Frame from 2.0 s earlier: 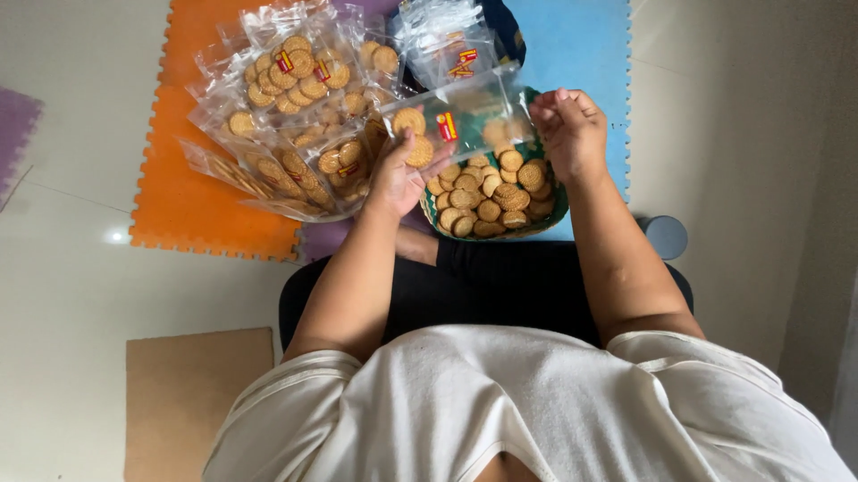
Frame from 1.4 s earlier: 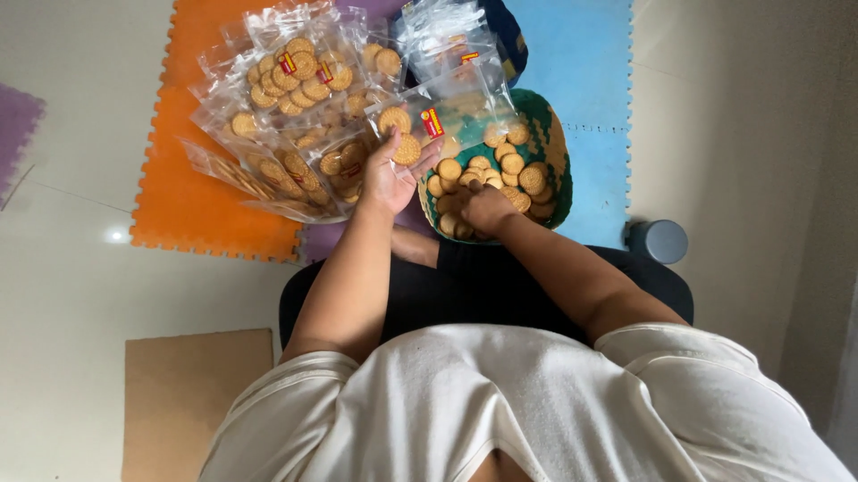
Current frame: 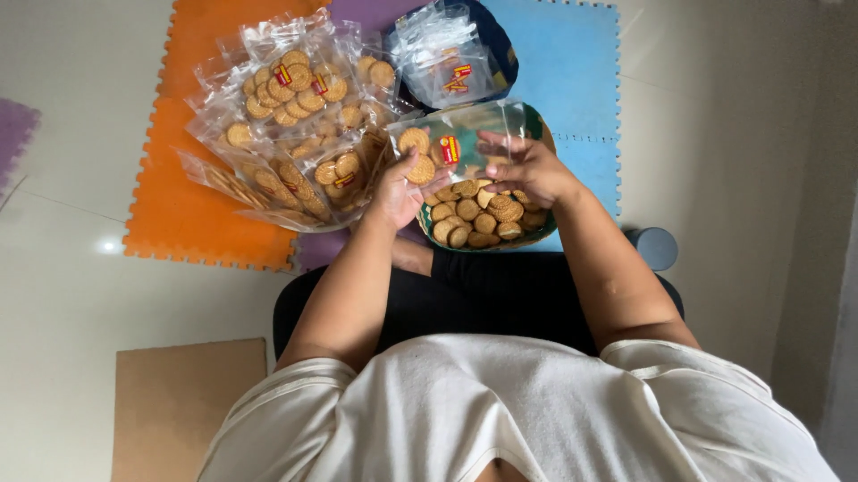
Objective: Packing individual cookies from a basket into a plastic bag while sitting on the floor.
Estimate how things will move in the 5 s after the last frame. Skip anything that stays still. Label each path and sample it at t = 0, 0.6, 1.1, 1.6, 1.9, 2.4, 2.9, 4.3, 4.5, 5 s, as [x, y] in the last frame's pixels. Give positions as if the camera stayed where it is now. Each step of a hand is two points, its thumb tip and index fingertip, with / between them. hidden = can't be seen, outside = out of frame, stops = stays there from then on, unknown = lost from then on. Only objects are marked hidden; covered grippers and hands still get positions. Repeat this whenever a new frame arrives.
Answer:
clear zip bag with red label: [456, 142] [464, 150] [468, 150] [466, 150] [466, 156] [468, 153] [458, 153] [438, 129] [439, 129] [450, 141]
round golden cookie: hidden [465, 150] [474, 141] [464, 143] [462, 148] [455, 152] [438, 149] [410, 136] [411, 137] [423, 144]
round golden cookie: hidden hidden hidden hidden hidden hidden hidden hidden [506, 127] [521, 115]
left hand: [415, 139]/[424, 149] [440, 162]/[437, 153] [448, 162]/[456, 161] [451, 164]/[454, 159] [452, 168]/[452, 162] [456, 167]/[453, 157] [436, 160]/[434, 156] [404, 147]/[406, 149] [406, 150]/[410, 152] [419, 156]/[414, 154]
right hand: [485, 172]/[483, 133] [459, 169]/[471, 149] [481, 142]/[480, 145] [485, 148]/[482, 133] [477, 155]/[477, 142] [477, 157]/[476, 142] [478, 162]/[465, 148] [465, 211]/[471, 193] [513, 133]/[519, 119] [531, 117]/[544, 107]

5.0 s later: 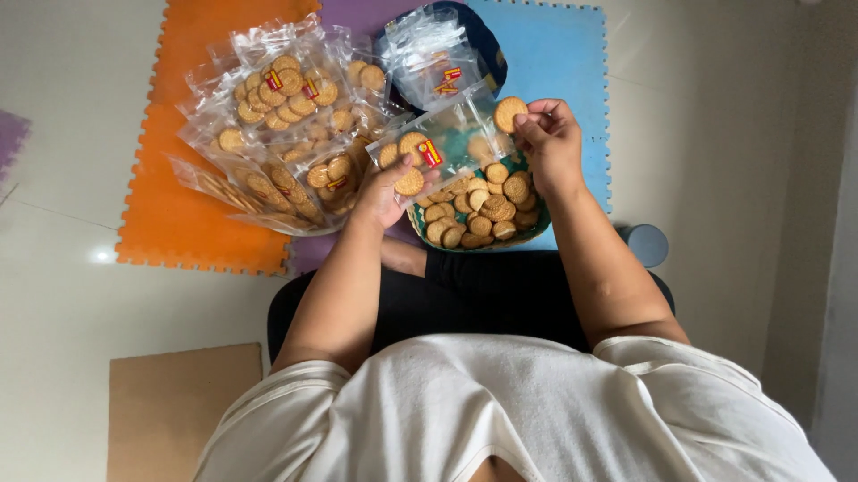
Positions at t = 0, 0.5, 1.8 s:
round golden cookie: [509, 115] [513, 115] [441, 161]
right hand: [520, 116]/[532, 106] [522, 116]/[534, 107] [471, 176]/[463, 169]

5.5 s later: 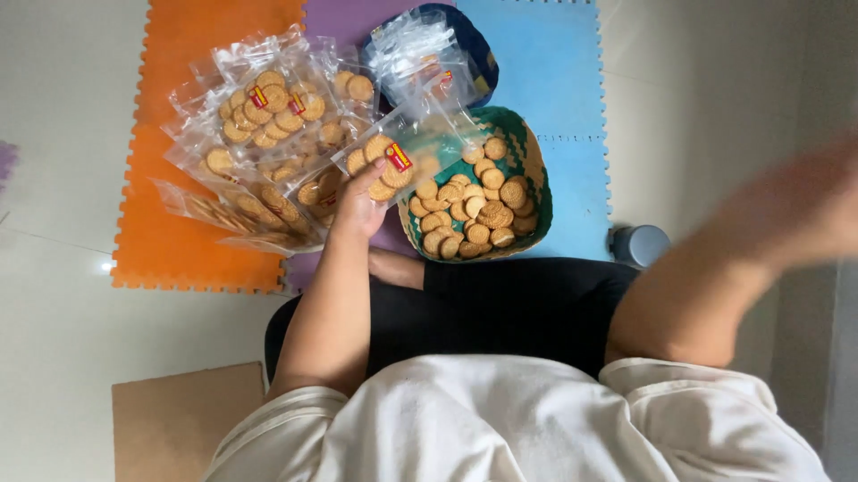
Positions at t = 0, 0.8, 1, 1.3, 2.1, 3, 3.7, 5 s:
clear zip bag with red label: [409, 150] [407, 153] [402, 154] [412, 157] [424, 166] [428, 174] [431, 168] [411, 158]
round golden cookie: [379, 149] [379, 155] [374, 157] [383, 155] [401, 163] [407, 169] [409, 167] [386, 158]
round golden cookie: [397, 173] [395, 177] [389, 180] [396, 179] [413, 187] [419, 192] [426, 191] [405, 179]
round golden cookie: hidden hidden hidden [499, 124] [442, 170] [441, 169] [433, 158] [415, 146]
left hand: [381, 168]/[380, 156] [382, 170]/[376, 156] [379, 172]/[373, 159] [384, 173]/[382, 161] [403, 183]/[394, 165] [419, 185]/[406, 167] [421, 186]/[410, 170] [391, 172]/[386, 166]

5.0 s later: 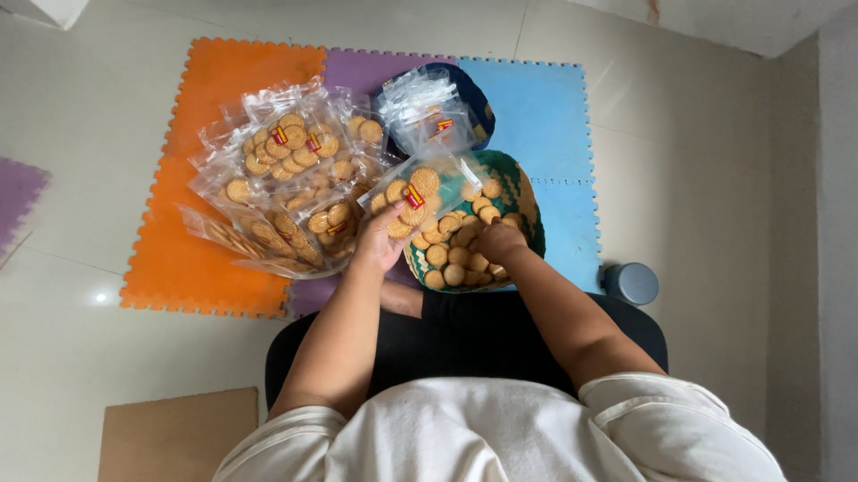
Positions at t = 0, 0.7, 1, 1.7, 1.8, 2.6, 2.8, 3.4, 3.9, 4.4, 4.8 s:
clear zip bag with red label: [421, 191] [422, 196] [426, 200] [435, 206] [434, 206] [458, 229] [450, 237] [450, 239] [448, 237] [436, 216] [440, 221]
round golden cookie: [397, 191] [399, 193] [405, 197] [415, 200] [413, 200] hidden hidden hidden hidden hidden hidden
round golden cookie: [414, 212] [415, 216] [420, 221] [427, 226] [425, 225] hidden hidden hidden hidden hidden hidden
round golden cookie: [425, 181] [427, 188] [433, 193] [438, 202] [437, 201] [452, 224] [443, 228] [441, 233] [439, 225] [424, 207] [426, 212]
round golden cookie: hidden [498, 165] [490, 173] [459, 209] [452, 213] [469, 230] [459, 235] [460, 240] [459, 232] [443, 212] [445, 218]
left hand: [401, 204]/[396, 198] [406, 208]/[396, 202] [411, 213]/[400, 204] [424, 219]/[411, 202] [423, 218]/[409, 200] [410, 217]/[431, 224] [452, 258]/[448, 245] [456, 255]/[454, 232] [444, 250]/[446, 223] [433, 224]/[430, 207] [436, 225]/[434, 211]
right hand: [476, 246]/[486, 241] [505, 167]/[515, 159] [495, 173]/[504, 166] [467, 215]/[464, 191] [465, 214]/[463, 198] [480, 223]/[473, 217] [469, 228]/[469, 226] [464, 232]/[464, 229] [474, 209]/[476, 199] [481, 240]/[494, 231] [482, 253]/[490, 228]

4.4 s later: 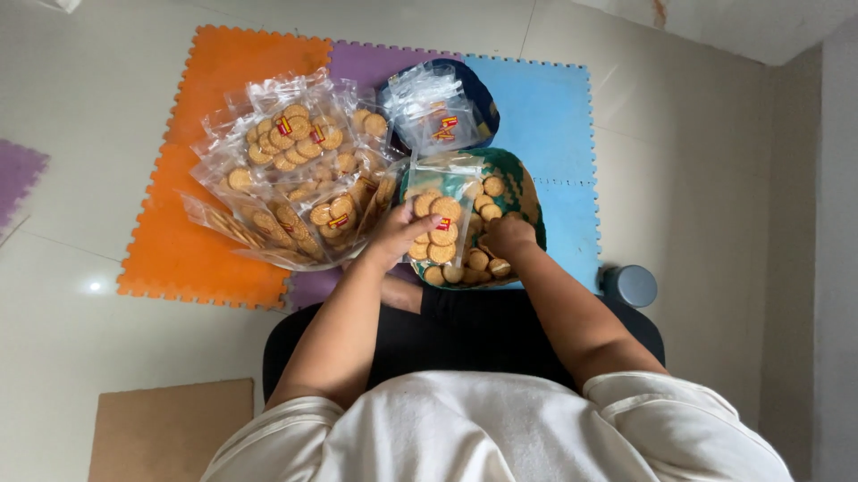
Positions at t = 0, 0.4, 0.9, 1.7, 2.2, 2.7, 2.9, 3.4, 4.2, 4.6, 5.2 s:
clear zip bag with red label: [440, 214] [443, 218] [442, 226] [445, 231] [448, 237] [454, 243] [447, 234] [407, 202] [437, 232] [437, 238] [437, 240]
round golden cookie: [446, 210] [449, 216] [448, 227] [452, 234] hidden hidden hidden hidden hidden hidden hidden
round golden cookie: hidden hidden [500, 166] [490, 183] [458, 218] [456, 220] [448, 215] [395, 182] [436, 213] [439, 221] [441, 223]
round golden cookie: hidden hidden hidden hidden hidden hidden hidden hidden [490, 178] [482, 187] [474, 207]
left hand: [437, 222]/[434, 205] [440, 222]/[438, 208] [443, 235]/[441, 222] [446, 242]/[445, 229] [450, 247]/[449, 232] [461, 244]/[463, 227] [456, 234]/[455, 223] [408, 195]/[405, 185] [436, 232]/[438, 219] [440, 242]/[442, 227] [442, 241]/[446, 226]
right hand: [482, 239]/[496, 230] [483, 253]/[492, 228] [505, 173]/[510, 163] [494, 184]/[500, 177] [471, 225]/[473, 210] [463, 217]/[469, 209] [464, 204]/[467, 195] [507, 207]/[507, 204] [495, 177]/[504, 164] [484, 187]/[491, 173] [473, 215]/[476, 203]

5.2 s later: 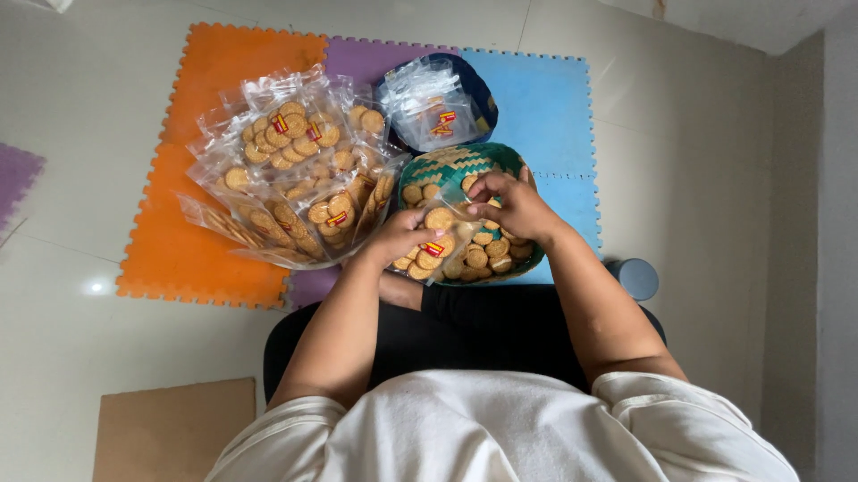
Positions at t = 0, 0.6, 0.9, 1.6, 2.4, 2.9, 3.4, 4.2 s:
clear zip bag with red label: [434, 237] [441, 238] [440, 238] [442, 233] [446, 225] [449, 234] [453, 235] [462, 244]
round golden cookie: [471, 203] [464, 223] [465, 224] [460, 223] [457, 213] [459, 224] [462, 228] [469, 230]
left hand: [439, 238]/[443, 223] [446, 236]/[450, 216] [445, 247]/[444, 208] [449, 234]/[450, 210] [449, 213]/[446, 200] [433, 196]/[439, 196] [437, 200]/[440, 209] [442, 205]/[446, 209]
right hand: [470, 211]/[473, 199] [464, 211]/[465, 211] [462, 213]/[469, 209] [463, 213]/[457, 207] [464, 191]/[468, 179] [471, 195]/[472, 201] [472, 198]/[473, 208] [476, 200]/[478, 206]

